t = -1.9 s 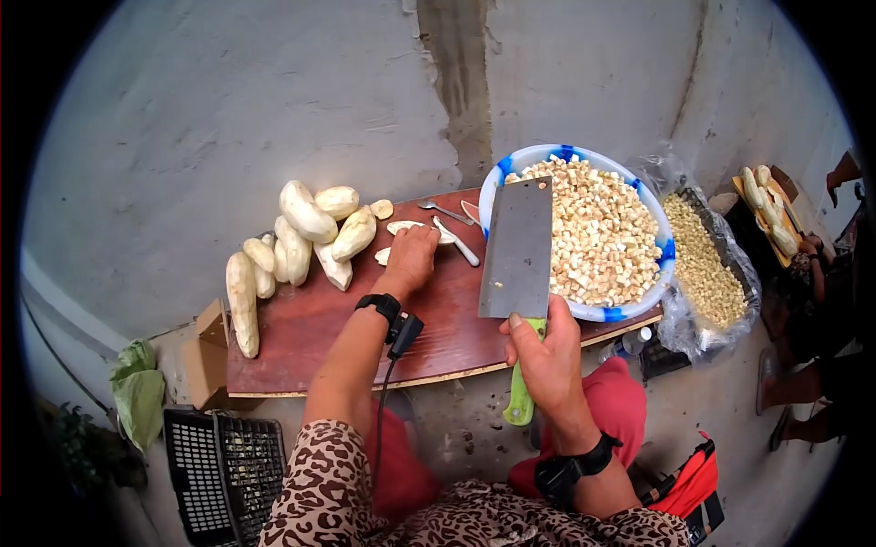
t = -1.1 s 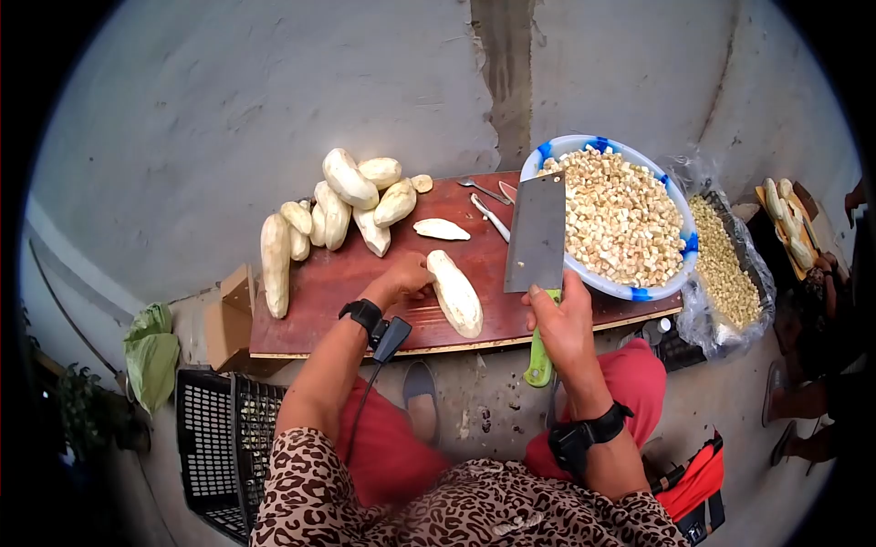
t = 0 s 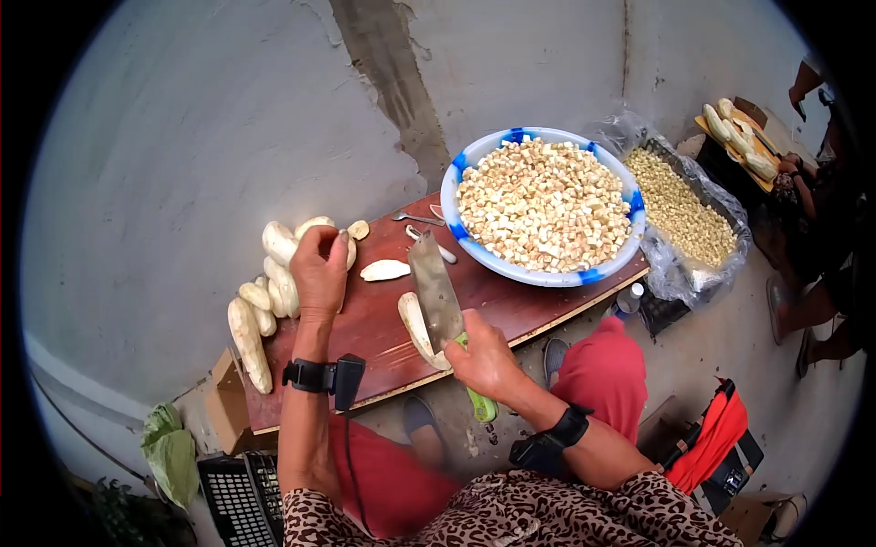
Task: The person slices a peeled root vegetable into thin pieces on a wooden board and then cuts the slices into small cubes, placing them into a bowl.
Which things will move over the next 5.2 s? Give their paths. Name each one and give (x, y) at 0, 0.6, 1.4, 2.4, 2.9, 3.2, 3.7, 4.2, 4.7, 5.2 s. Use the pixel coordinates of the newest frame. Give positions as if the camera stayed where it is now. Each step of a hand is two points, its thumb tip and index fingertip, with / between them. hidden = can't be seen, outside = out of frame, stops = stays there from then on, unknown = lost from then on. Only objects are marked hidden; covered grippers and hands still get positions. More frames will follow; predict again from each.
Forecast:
cleaver with green handle: (439, 304) (437, 317) (453, 347) (428, 325) (420, 322) (416, 328) (415, 320) (410, 314) (417, 331) (400, 312)
peeled white root vegetable: (419, 330) (419, 330) (425, 332) (403, 335) (403, 335) (398, 338) stops
left hand: (342, 236)/(337, 237) (424, 225)/(419, 202) (439, 366)/(424, 334) (435, 364)/(414, 336) (425, 334)/(415, 321) (422, 334)/(413, 324) stops
right hand: (446, 342)/(460, 328) (450, 357)/(461, 346) (458, 369)/(464, 358) (449, 361)/(456, 351) (445, 357)/(458, 349) (443, 362)/(456, 356) (443, 354)/(451, 348) (437, 343)/(445, 333) (443, 357)/(454, 353) (432, 345)/(437, 338)

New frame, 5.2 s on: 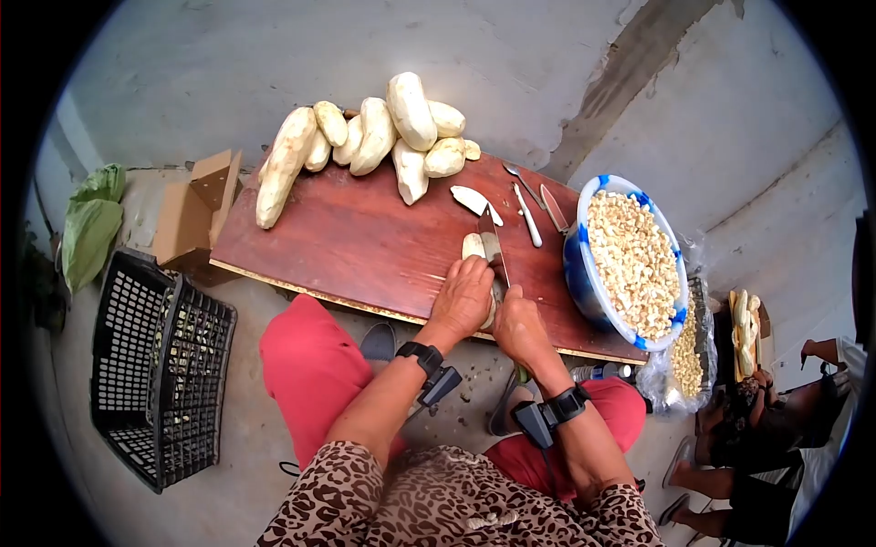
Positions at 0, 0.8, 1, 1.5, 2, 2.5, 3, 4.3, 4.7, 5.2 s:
cleaver with green handle: (494, 257) (507, 290) (511, 285) (498, 275) (493, 260) (501, 290) (499, 283) (498, 296) (502, 288) (495, 283)
right hand: (504, 307)/(510, 304) (511, 341)/(522, 341) (512, 339)/(524, 336) (503, 327)/(513, 325) (500, 306)/(511, 304) (506, 343)/(518, 343) (504, 332)/(516, 333) (500, 349)/(512, 349) (505, 343)/(518, 341) (504, 334)/(515, 337)

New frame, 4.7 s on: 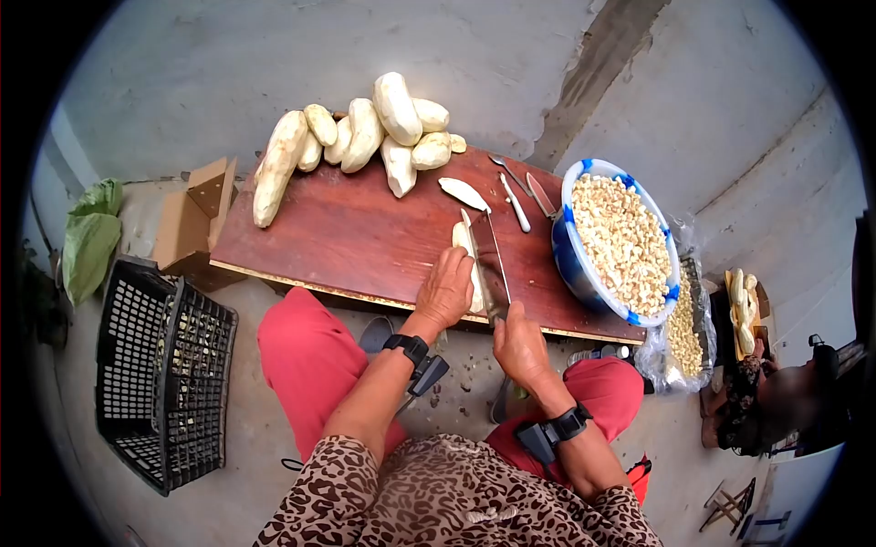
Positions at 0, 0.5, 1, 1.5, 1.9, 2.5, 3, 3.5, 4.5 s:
cleaver with green handle: (491, 269) (484, 264) (467, 232) (486, 288) (490, 276) (472, 259) (475, 261) (484, 275) (469, 261)
right hand: (497, 322)/(511, 320) (495, 313)/(507, 315) (476, 276)/(487, 276) (493, 337)/(505, 334) (497, 327)/(509, 326) (482, 303)/(492, 302) (488, 308)/(499, 305) (492, 322)/(500, 315) (488, 306)/(497, 304)

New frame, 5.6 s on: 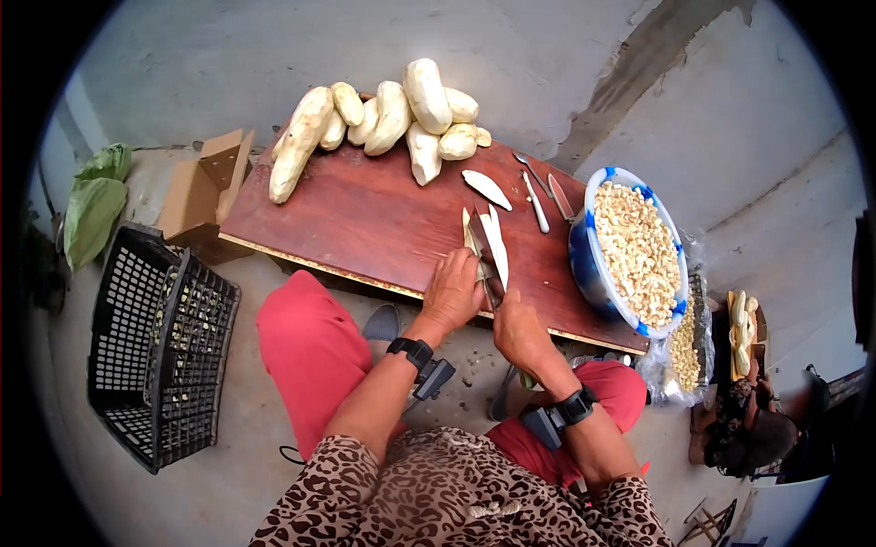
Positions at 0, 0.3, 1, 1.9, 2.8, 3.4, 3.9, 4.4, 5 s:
cleaver with green handle: (485, 263) (498, 266) (487, 268) (485, 260) (588, 240) (573, 245) (555, 276) (544, 268) (541, 268)
left hand: (479, 283)/(478, 258) (477, 285)/(479, 260) (475, 284)/(475, 266) (476, 283)/(477, 265) (475, 273)/(512, 252) (493, 286)/(489, 254) (488, 264)/(481, 245) (488, 250)/(486, 244) (491, 266)/(494, 251)
right hand: (499, 310)/(508, 308) (506, 308)/(513, 300) (501, 320)/(511, 318) (502, 306)/(510, 303) (581, 284)/(590, 287) (569, 286)/(579, 289) (550, 314)/(558, 317) (540, 313)/(546, 315) (538, 315)/(542, 314)

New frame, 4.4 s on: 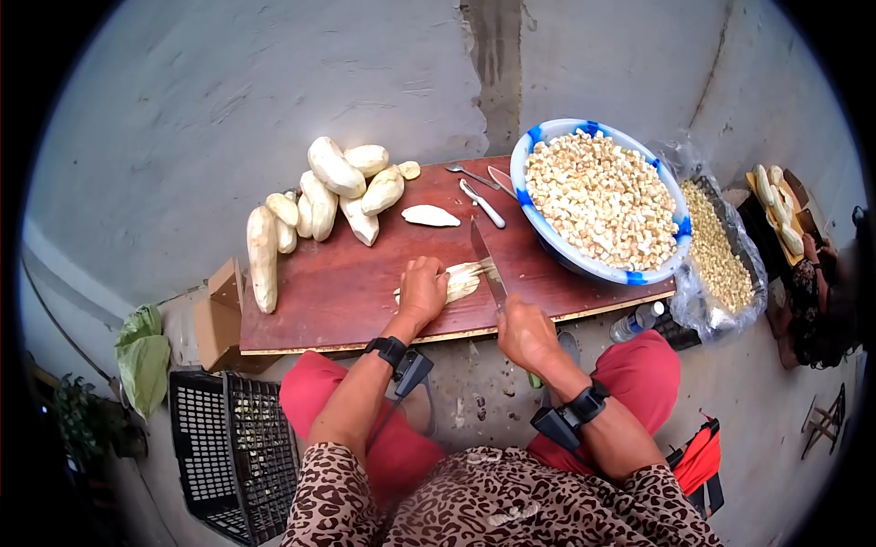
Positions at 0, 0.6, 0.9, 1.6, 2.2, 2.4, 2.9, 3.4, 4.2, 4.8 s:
cleaver with green handle: (489, 271) (487, 272) (487, 272) (496, 280) (473, 275) (470, 273) (479, 276) (474, 277) (477, 272) (480, 269)
left hand: (444, 275)/(440, 270) (449, 290)/(446, 275) (449, 284)/(443, 275) (463, 307)/(451, 282) (460, 305)/(458, 276) (459, 305)/(456, 278) (462, 299)/(455, 276) (461, 300)/(456, 282) (468, 298)/(456, 269) (469, 297)/(459, 268)
right hand: (503, 316)/(513, 314) (503, 319)/(510, 315) (502, 319)/(510, 316) (510, 321)/(512, 311) (494, 320)/(497, 312) (490, 321)/(494, 314) (496, 317)/(502, 311) stops

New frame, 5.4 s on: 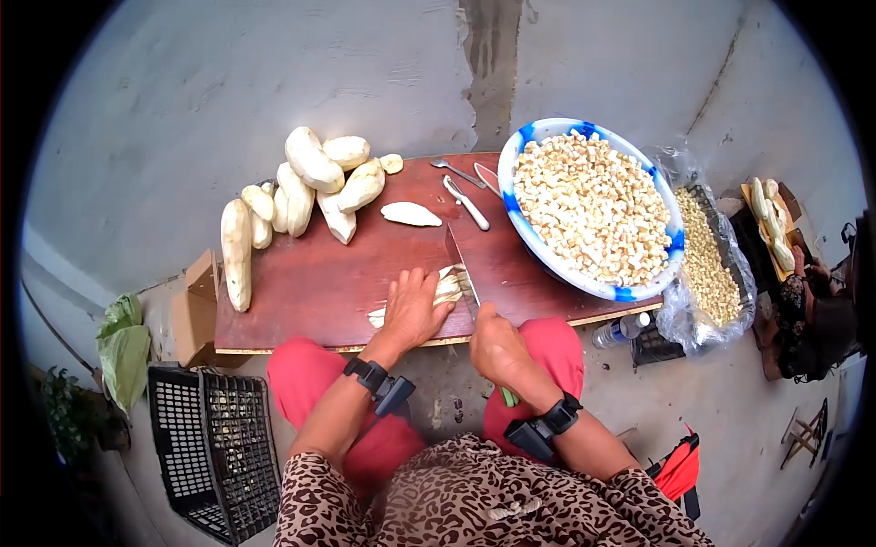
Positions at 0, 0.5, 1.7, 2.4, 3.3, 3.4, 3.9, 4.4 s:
cleaver with green handle: (464, 273) (464, 279) (444, 282) (450, 280) (453, 275) (449, 276) (438, 285) (439, 284)
left hand: (447, 305)/(438, 275) (433, 288)/(428, 279) (438, 299)/(440, 283) (439, 303)/(435, 274) (436, 308)/(430, 276) (432, 309)/(431, 278) stops
right hand: (480, 335)/(486, 324) (478, 329)/(486, 323) (477, 329)/(478, 320) (475, 331)/(481, 323) (475, 323)/(483, 315) (475, 325)/(482, 317) (465, 326)/(468, 320) (471, 330)/(475, 323)

